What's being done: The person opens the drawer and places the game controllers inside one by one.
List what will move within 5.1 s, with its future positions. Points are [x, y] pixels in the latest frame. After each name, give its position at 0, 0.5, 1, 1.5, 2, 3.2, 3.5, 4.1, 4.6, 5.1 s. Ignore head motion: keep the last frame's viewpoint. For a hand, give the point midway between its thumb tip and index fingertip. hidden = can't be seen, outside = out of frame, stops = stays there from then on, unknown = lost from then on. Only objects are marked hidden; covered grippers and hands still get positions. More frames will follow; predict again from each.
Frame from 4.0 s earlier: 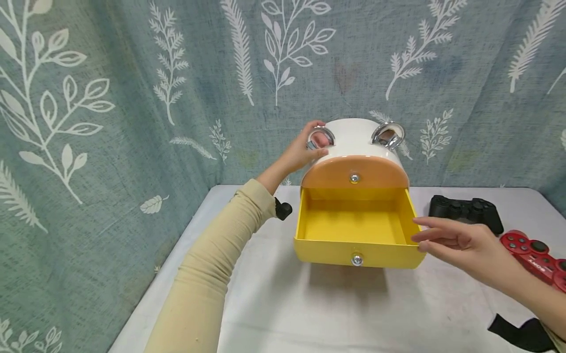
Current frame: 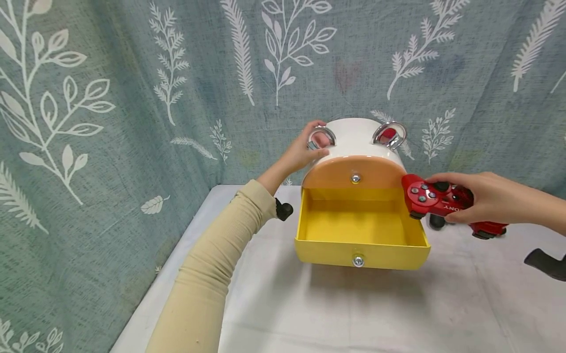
red game controller: [453, 203] [415, 199] [381, 200] [365, 207] [356, 214] [348, 224] [349, 224] [350, 221] stops
right hand: [422, 201] [390, 198] [355, 198] [340, 207] [333, 214] [326, 226] [326, 222] [328, 213] [336, 210] [349, 249]

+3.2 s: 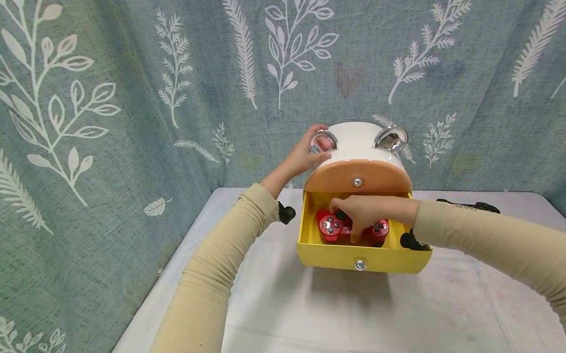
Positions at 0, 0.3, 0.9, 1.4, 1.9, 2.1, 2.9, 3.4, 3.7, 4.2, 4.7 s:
yellow drawer: [361, 245] [361, 245] [361, 245] [361, 245] [361, 245] [361, 245] [361, 245] [360, 244] [359, 238] [357, 222] [356, 211]
right hand: [328, 228] [328, 224] [330, 216] [338, 212] [352, 252] [355, 263] [345, 271] [341, 265] [341, 260] [339, 239] [338, 221]

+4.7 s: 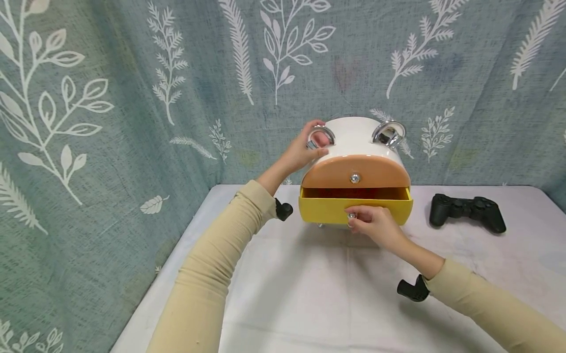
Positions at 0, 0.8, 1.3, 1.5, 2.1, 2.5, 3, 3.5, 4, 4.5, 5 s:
right hand: [336, 218] [336, 205] [338, 203] [338, 203] [339, 222] stops

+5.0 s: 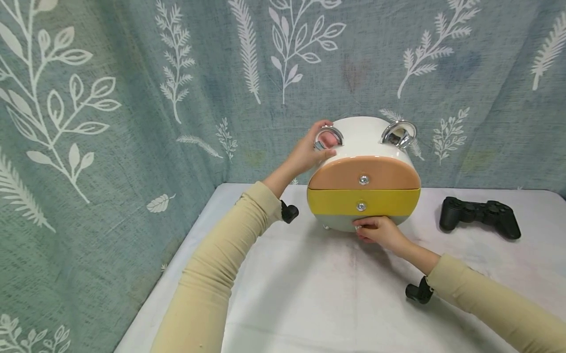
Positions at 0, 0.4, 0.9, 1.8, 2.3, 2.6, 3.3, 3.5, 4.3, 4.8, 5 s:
pale green drawer: [358, 224] [359, 223] [359, 222] [361, 229] [363, 238] [364, 243] [367, 252] [367, 254] [367, 259] stops
right hand: [344, 228] [344, 226] [343, 226] [343, 243] [344, 258] [345, 266] [348, 281] [348, 285] [348, 296] [349, 300] [350, 294]

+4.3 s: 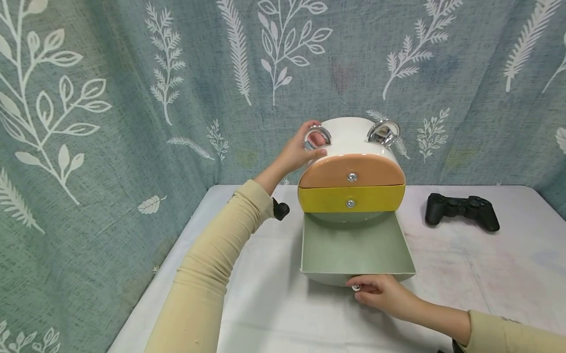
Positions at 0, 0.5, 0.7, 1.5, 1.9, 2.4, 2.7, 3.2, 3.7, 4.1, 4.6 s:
black game controller: [462, 208] [462, 208] [462, 208] [462, 208] [462, 208] [462, 208] [462, 208] [462, 208] [459, 208] [451, 216] [452, 221]
right hand: [339, 290] [340, 294] [340, 288] [395, 194] [417, 166] [435, 162] [446, 172] [453, 191] [452, 199] [444, 214] [443, 218]

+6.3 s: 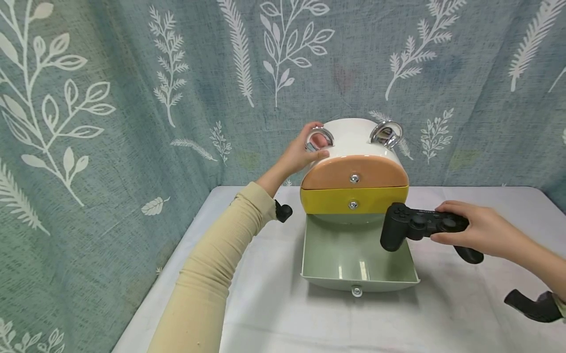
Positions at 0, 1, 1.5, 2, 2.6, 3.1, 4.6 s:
black game controller: [430, 225] [368, 229] [358, 236] [355, 244] stops
right hand: [420, 226] [360, 233] [350, 237] [347, 242] [345, 245] [347, 245] [345, 301]

